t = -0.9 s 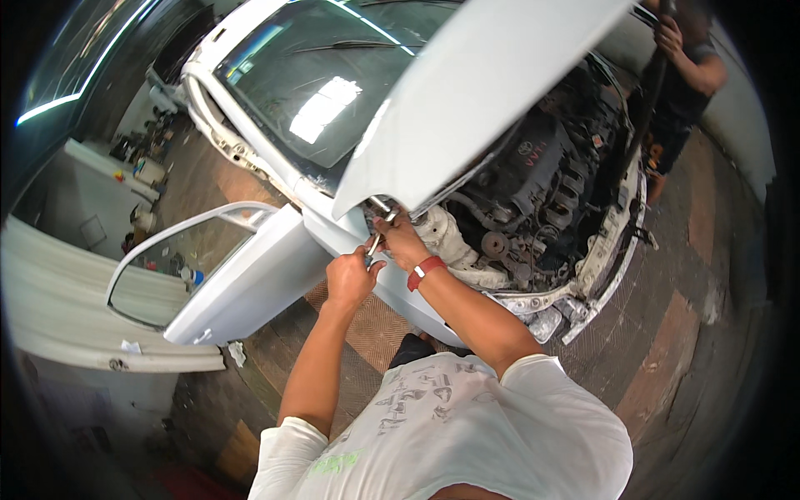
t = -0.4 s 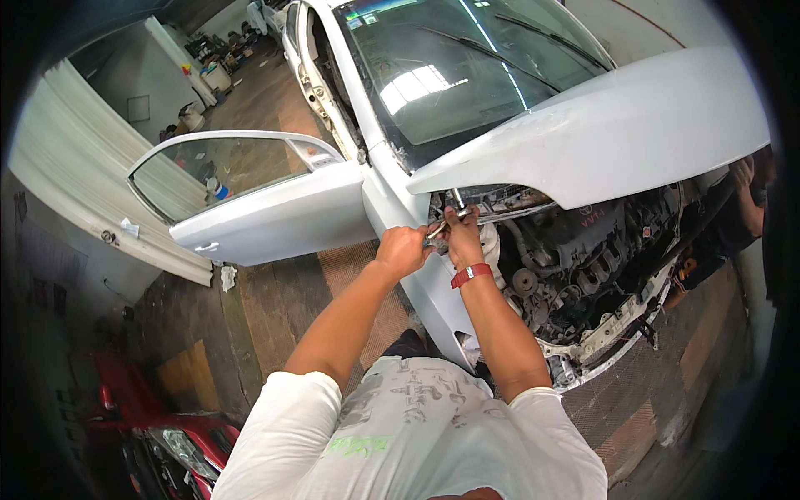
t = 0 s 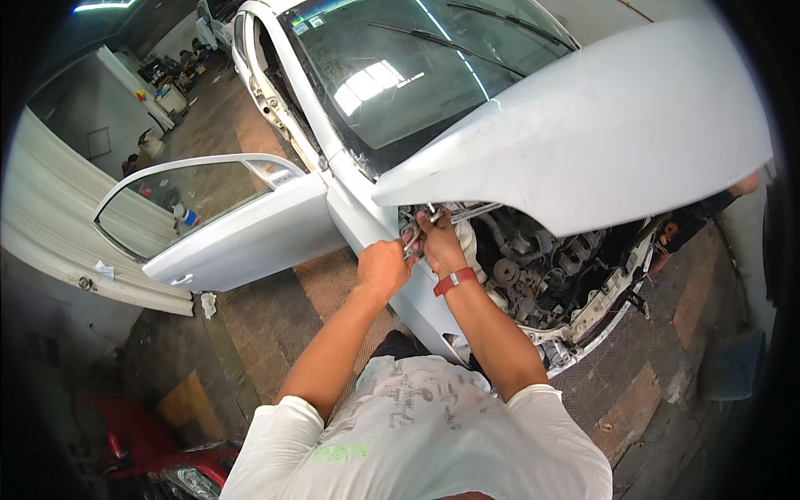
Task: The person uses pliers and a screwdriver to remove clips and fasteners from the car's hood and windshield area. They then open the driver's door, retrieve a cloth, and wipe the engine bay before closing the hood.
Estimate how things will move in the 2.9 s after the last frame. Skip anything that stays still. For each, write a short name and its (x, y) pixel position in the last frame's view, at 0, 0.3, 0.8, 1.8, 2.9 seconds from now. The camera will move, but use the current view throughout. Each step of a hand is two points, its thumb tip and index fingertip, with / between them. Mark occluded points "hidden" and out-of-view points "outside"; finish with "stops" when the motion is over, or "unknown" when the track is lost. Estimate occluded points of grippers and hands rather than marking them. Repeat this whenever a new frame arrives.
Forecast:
chrome ratchet wrench with blue handle: (414, 237) (413, 240) (406, 239) (407, 246) (451, 294)
left hand: (413, 261)/(398, 255) (406, 256)/(397, 249) (410, 254)/(400, 241) (403, 257)/(393, 257) (344, 373)/(329, 373)
right hand: (418, 215)/(432, 208) (419, 214)/(429, 209) (419, 223)/(418, 216) (439, 202)/(429, 206) (464, 249)/(455, 251)

